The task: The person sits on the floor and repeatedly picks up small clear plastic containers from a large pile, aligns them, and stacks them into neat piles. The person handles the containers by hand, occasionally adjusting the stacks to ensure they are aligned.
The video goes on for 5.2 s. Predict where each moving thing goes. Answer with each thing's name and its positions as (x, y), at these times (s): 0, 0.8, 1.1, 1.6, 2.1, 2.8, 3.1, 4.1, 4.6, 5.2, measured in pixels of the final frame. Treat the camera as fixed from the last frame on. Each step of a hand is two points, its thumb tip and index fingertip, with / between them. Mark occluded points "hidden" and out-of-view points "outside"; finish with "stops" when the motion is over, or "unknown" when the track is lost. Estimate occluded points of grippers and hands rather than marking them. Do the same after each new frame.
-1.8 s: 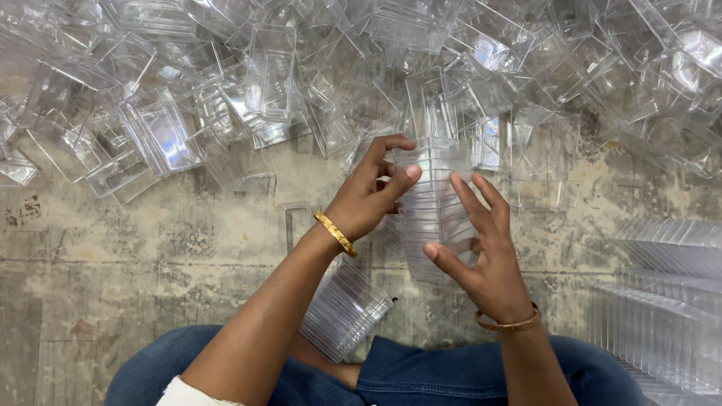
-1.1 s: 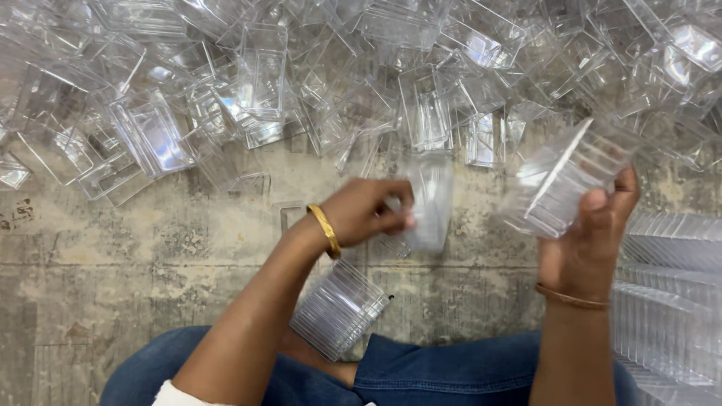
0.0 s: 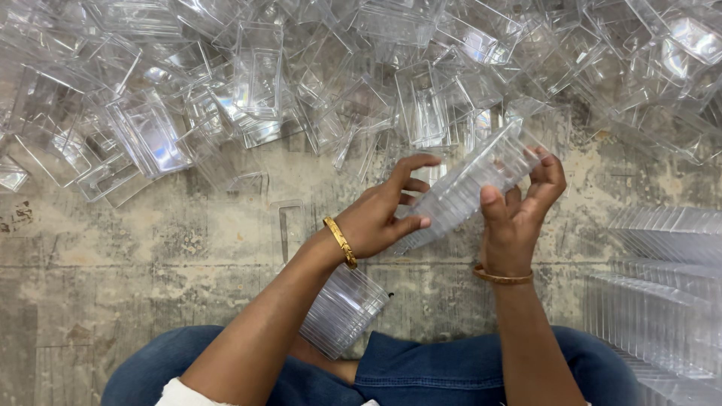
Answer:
tall stack of clear plastic containers: (472, 186) (447, 169) (431, 169) (388, 173) (317, 174) (54, 150) (8, 182) outside stops
single clear plastic container: (293, 231) (293, 231) (293, 231) (293, 231) (293, 231) (293, 231) (293, 231) (293, 231) (293, 231) (62, 258)
left hand: (426, 224)/(431, 164) (408, 221)/(406, 159) (396, 222)/(393, 159) (362, 217)/(354, 161) (295, 219)/(286, 162) (123, 205)/(108, 142) (37, 229)/(36, 165) outside outside outside
right hand: (486, 188)/(542, 153) (485, 170)/(516, 169) (463, 169)/(504, 168) (436, 174)/(474, 174) (383, 183)/(438, 183) (150, 190)/(251, 155) (113, 217)/(146, 186) (29, 285)/(49, 246) outside outside

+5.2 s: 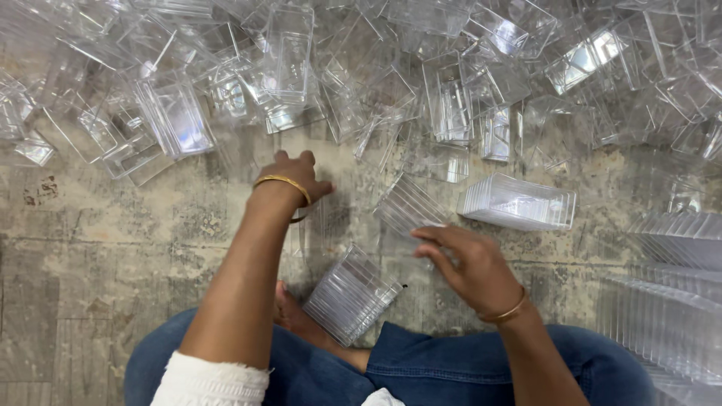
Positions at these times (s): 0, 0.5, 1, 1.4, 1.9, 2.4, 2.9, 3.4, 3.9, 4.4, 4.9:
tall stack of clear plastic containers: (518, 204) (518, 204) (518, 204) (559, 200) (510, 205) (522, 202) (548, 189) (532, 184) (495, 168) (443, 76) (444, 91)
ribbed stack of nested clear containers: (351, 297) (368, 280) (400, 280) stops
single clear plastic container: (307, 209) (375, 130) (411, 114) (424, 130) (532, 172) (536, 197) (539, 192) hidden hidden hidden hidden
single clear plastic container: hidden hidden hidden hidden hidden hidden hidden hidden (459, 244) (459, 244) (510, 208)
left hand: (330, 189)/(306, 160) (357, 120)/(338, 107) (395, 136)/(391, 97) (410, 170)/(410, 105) (492, 211)/(508, 125) (487, 219)/(507, 143) (491, 212)/(507, 143) (487, 204)/(497, 147) (448, 147)/(445, 120) (377, 82)/(374, 63) (395, 91)/(386, 73)
right hand: (409, 252)/(405, 233) (397, 270)/(383, 256) (560, 233)/(613, 151) (578, 229)/(571, 195) (522, 234)/(519, 197) (528, 239)/(522, 206) (548, 225)/(556, 160) (558, 191)/(540, 162) (491, 194)/(484, 186) (440, 278)/(466, 190) (499, 202)/(516, 171)

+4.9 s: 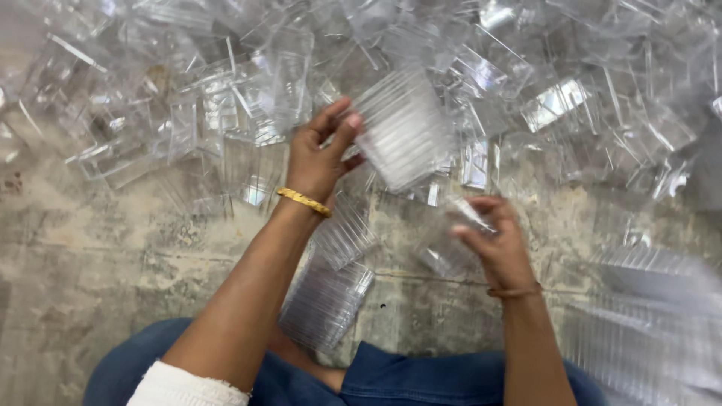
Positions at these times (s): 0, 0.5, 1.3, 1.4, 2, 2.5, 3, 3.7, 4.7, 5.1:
tall stack of clear plastic containers: (400, 126) (447, 202) (432, 184) (443, 194) (423, 211) (427, 222) (520, 182) (489, 184) (427, 225) (429, 214)
short stack of clear plastic containers: (344, 231) (344, 231) (344, 231) (344, 231) (344, 231) (344, 231) (393, 239) (392, 240) hidden hidden
left hand: (359, 121)/(353, 102) (407, 163)/(405, 151) (413, 175)/(417, 142) (412, 178)/(418, 145) (408, 178)/(407, 152) (414, 187)/(406, 163) (410, 195)/(395, 160) (401, 193)/(398, 167) (417, 186)/(427, 135) (411, 161)/(428, 125)
right hand: (453, 230)/(470, 202) (473, 222)/(479, 183) (473, 220)/(506, 183) (470, 227)/(515, 169) (462, 227)/(485, 187) (459, 224)/(462, 203) (532, 206)/(542, 204) (500, 213)/(516, 201) (454, 240)/(485, 201) (467, 243)/(511, 181)

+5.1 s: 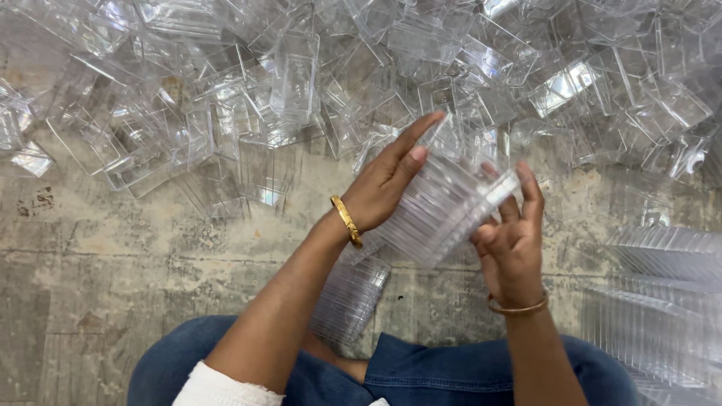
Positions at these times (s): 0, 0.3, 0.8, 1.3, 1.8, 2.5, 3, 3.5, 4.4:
tall stack of clear plastic containers: (442, 197) (443, 194) (567, 274) (641, 277) (664, 280) stops
short stack of clear plastic containers: hidden hidden (358, 231) (378, 212) (424, 207) (412, 214) (402, 207) (456, 204) (433, 218)
single clear plastic container: hidden hidden hidden hidden (529, 170) (450, 212) (420, 203) hidden hidden
left hand: (421, 148)/(436, 112) (418, 150)/(427, 112) (379, 175)/(371, 158) (353, 199)/(363, 177) (395, 208)/(393, 196) (406, 162)/(402, 147) (404, 165)/(402, 158) (422, 178)/(427, 166) (430, 201)/(429, 166)
right hand: (481, 227)/(522, 164) (446, 236)/(518, 175) (561, 269)/(520, 226) (614, 239)/(611, 221) (528, 167)/(559, 140) (462, 231)/(465, 224) (430, 249)/(426, 239) (456, 230)/(474, 195) (456, 246)/(443, 212)

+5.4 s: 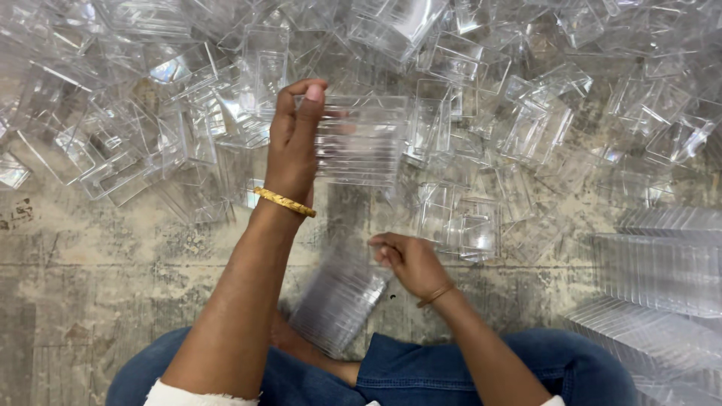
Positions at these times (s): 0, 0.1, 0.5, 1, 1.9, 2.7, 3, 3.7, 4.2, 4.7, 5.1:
short stack of clear plastic containers: (359, 141) (363, 144) (365, 149) (364, 157) (419, 190) (352, 123) (388, 180) (400, 237) (397, 212) (393, 213) (416, 254)
single clear plastic container: (434, 210) (434, 210) (434, 210) (463, 208) (409, 230) hidden hidden hidden hidden hidden hidden
single clear plastic container: (476, 228) (476, 228) (476, 228) (476, 228) (476, 228) (476, 228) (476, 228) (432, 206) hidden hidden hidden
single clear plastic container: hidden hidden hidden hidden (506, 231) (506, 231) (506, 231) (506, 231) (537, 246) (507, 214) (453, 228)
left hand: (313, 90)/(324, 82) (320, 93)/(330, 89) (330, 91)/(337, 86) (335, 108)/(334, 104) (389, 150)/(390, 143) (292, 90)/(305, 91) (357, 119)/(365, 136) (413, 190)/(417, 162) (387, 148)/(393, 166) (385, 153)/(389, 170) (426, 209)/(430, 182)
right hand: (383, 249)/(373, 239) (385, 258)/(377, 251) (386, 272)/(368, 263) (453, 199)/(456, 196) (456, 199)/(438, 190) (379, 267)/(376, 266) (452, 220)/(489, 203) (448, 217)/(438, 206) (511, 238)/(541, 205) (527, 202)/(529, 193) (456, 207)/(451, 194)

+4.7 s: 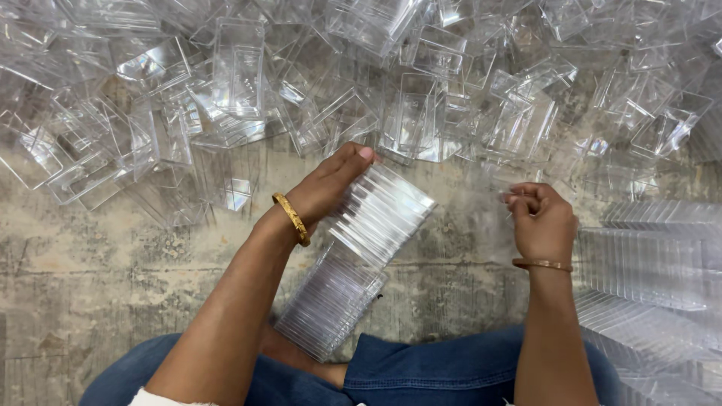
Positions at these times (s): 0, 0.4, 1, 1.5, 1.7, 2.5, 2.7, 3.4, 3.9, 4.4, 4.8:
short stack of clear plastic containers: (379, 214) (404, 256) (407, 238) (390, 223) (387, 234) (381, 217) (381, 207) (393, 234) (370, 190) (384, 151) (415, 171)
single clear plastic container: (496, 212) (442, 228) hidden hidden hidden hidden hidden hidden hidden hidden hidden
single clear plastic container: (553, 225) (553, 225) (524, 206) (538, 202) (517, 188) hidden hidden hidden hidden hidden hidden
single clear plastic container: hidden hidden hidden (436, 210) (436, 210) (436, 210) (436, 210) (436, 210) (436, 210) (399, 257) (420, 230)
left hand: (369, 152)/(375, 169) (412, 210)/(417, 181) (412, 212)/(417, 186) (394, 186)/(394, 153) (398, 190)/(401, 166) (380, 155)/(382, 146) (370, 146)/(366, 147) (398, 177)/(396, 149) (345, 124)/(350, 111) (327, 120)/(332, 97) (366, 146)/(363, 118)
right hand: (517, 199)/(518, 190) (444, 207)/(439, 193) (508, 206)/(539, 176) (545, 199)/(576, 149) (502, 189)/(523, 160) (474, 196)/(478, 165) (487, 206)/(514, 144) (457, 202)/(463, 189) (412, 240)/(435, 219) (440, 263)/(434, 242) (453, 211)/(452, 175)

